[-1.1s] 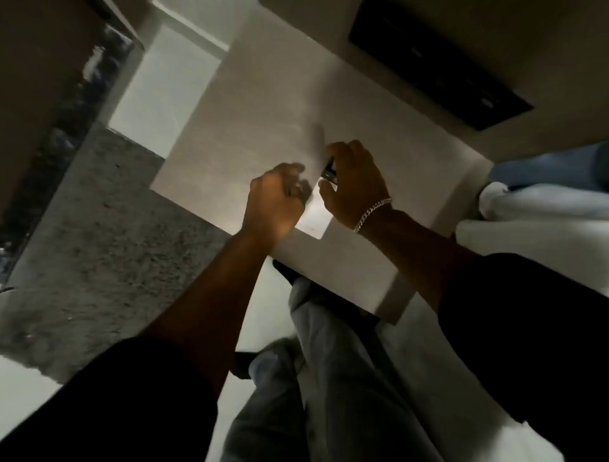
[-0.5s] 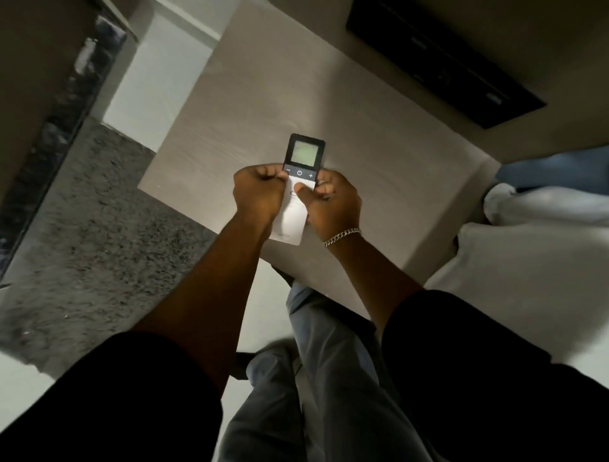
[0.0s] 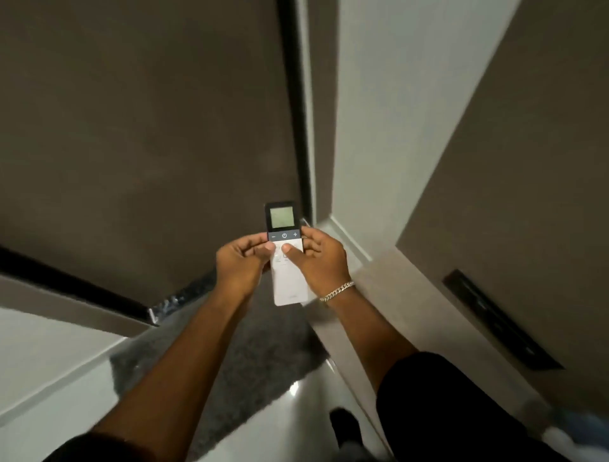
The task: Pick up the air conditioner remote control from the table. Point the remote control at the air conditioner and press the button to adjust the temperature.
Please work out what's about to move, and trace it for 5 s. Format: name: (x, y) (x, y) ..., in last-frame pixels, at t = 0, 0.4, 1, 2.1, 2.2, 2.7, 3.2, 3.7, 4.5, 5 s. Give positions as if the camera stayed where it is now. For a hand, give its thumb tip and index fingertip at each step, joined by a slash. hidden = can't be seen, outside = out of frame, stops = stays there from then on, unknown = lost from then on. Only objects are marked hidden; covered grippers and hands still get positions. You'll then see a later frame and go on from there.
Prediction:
white air conditioner remote control: (287, 254) outside hidden hidden hidden hidden hidden hidden hidden hidden
left hand: (269, 244)/(272, 236) outside unknown
right hand: (282, 248)/(288, 230) outside unknown

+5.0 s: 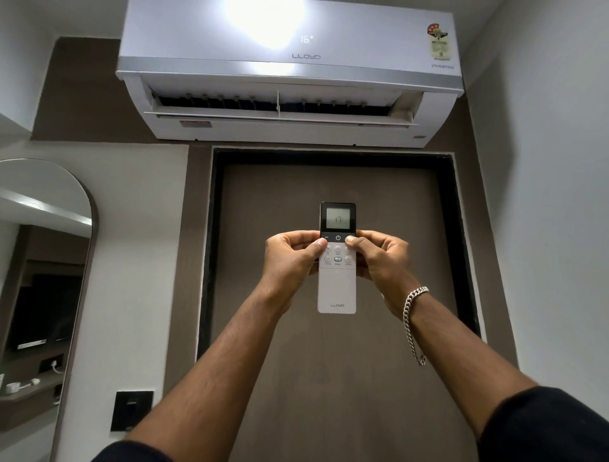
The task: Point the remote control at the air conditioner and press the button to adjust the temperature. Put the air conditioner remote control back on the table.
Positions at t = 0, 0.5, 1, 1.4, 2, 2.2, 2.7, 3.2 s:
white air conditioner remote control: (338, 258) (340, 263) (347, 261) (349, 260) (354, 263) (360, 271) (439, 425) outside
left hand: (325, 240)/(322, 236) (327, 243)/(326, 241) (333, 243)/(332, 241) (335, 242)/(333, 239) (340, 245)/(338, 243) (347, 255)/(344, 252) (425, 403)/(421, 397) outside
right hand: (348, 237)/(353, 232) (351, 242)/(352, 237) (356, 240)/(357, 237) (360, 238)/(361, 234) (364, 244)/(365, 239) (371, 253)/(374, 247) (451, 413)/(446, 406) outside

